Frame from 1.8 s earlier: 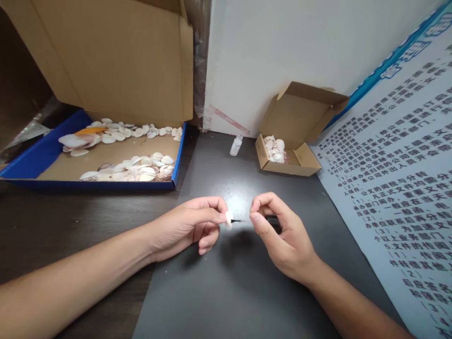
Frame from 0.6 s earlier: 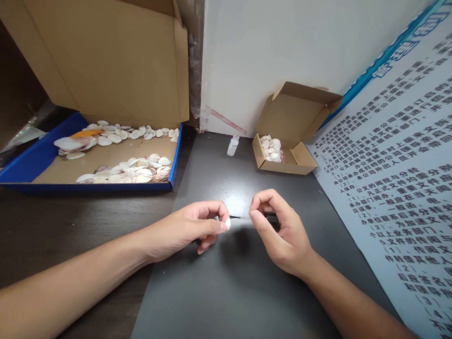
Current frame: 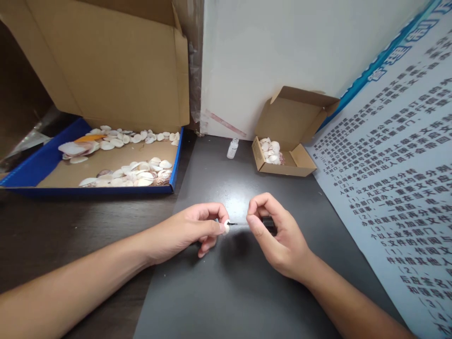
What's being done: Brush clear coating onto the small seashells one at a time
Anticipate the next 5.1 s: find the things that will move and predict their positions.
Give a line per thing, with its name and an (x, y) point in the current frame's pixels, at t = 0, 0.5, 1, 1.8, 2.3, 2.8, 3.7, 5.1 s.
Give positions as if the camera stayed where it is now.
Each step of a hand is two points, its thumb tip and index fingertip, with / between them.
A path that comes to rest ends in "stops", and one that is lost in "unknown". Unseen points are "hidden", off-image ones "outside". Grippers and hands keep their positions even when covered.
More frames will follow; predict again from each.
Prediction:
small white seashell: (226, 227) (226, 228) (224, 222) (225, 222) (225, 222) (224, 221) stops
left hand: (230, 229)/(224, 229) (227, 230)/(223, 230) (228, 223)/(222, 223) (229, 225)/(223, 227) (228, 225)/(222, 226) (226, 220)/(221, 221) (223, 216)/(219, 218) (227, 217)/(217, 221)
right hand: (249, 219)/(251, 222) (249, 218)/(263, 226) (249, 222)/(262, 230) (249, 219)/(261, 229) (248, 221)/(262, 230) (249, 219)/(263, 230) (245, 224)/(260, 235) (242, 226)/(259, 240)

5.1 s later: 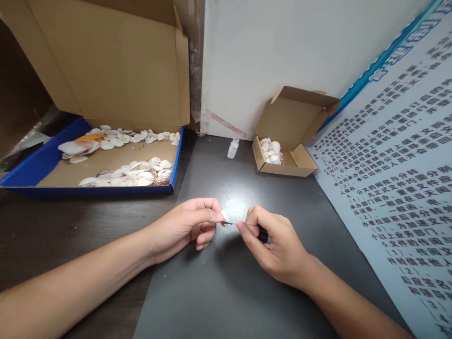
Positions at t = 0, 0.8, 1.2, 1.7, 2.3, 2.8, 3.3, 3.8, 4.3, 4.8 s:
right hand: (242, 226)/(259, 241) (244, 226)/(259, 235) (246, 231)/(260, 239) (247, 234)/(259, 238) (249, 237)/(262, 238) (246, 224)/(261, 229) (244, 227)/(258, 231) (246, 233)/(259, 237) (247, 225)/(262, 231) (247, 236)/(260, 241)

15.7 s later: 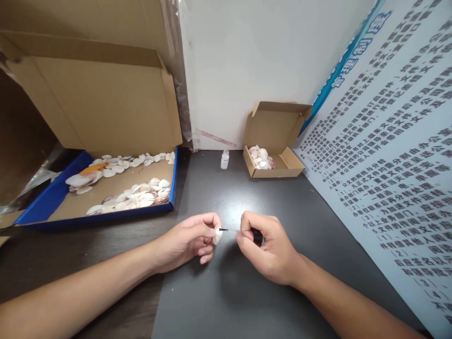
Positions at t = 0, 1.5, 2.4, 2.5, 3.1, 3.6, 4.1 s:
coating brush with black cap: (242, 233) (238, 239) (228, 228) (227, 228) (228, 231) (231, 222) (241, 148)
small white seashell: hidden hidden (209, 220) (209, 222) (206, 219) (204, 222) (206, 233)
left hand: (219, 237)/(215, 233) (152, 175)/(149, 176) (208, 220)/(203, 225) (208, 222)/(202, 228) (204, 219)/(198, 225) (205, 220)/(200, 224) (209, 231)/(202, 232)
right hand: (242, 237)/(255, 243) (239, 243)/(254, 251) (235, 237)/(228, 244) (232, 236)/(224, 241) (228, 240)/(223, 244) (235, 227)/(228, 232) (241, 154)/(236, 150)

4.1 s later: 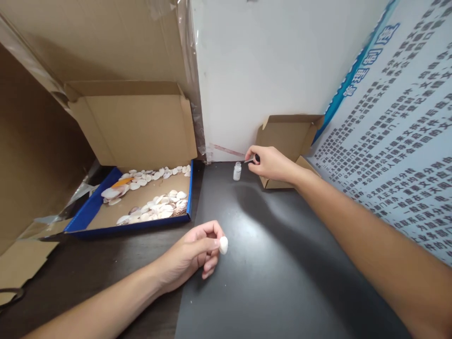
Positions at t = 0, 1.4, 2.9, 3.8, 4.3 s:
coating brush with black cap: (253, 160) (238, 160) (245, 241) (249, 236) (247, 239)
left hand: (226, 243)/(219, 244) (228, 254)/(221, 253) (228, 242)/(223, 245) stops
right hand: (253, 165)/(248, 162) (231, 164)/(235, 165) (243, 242)/(242, 244) (243, 239)/(243, 242) (243, 243)/(241, 245)

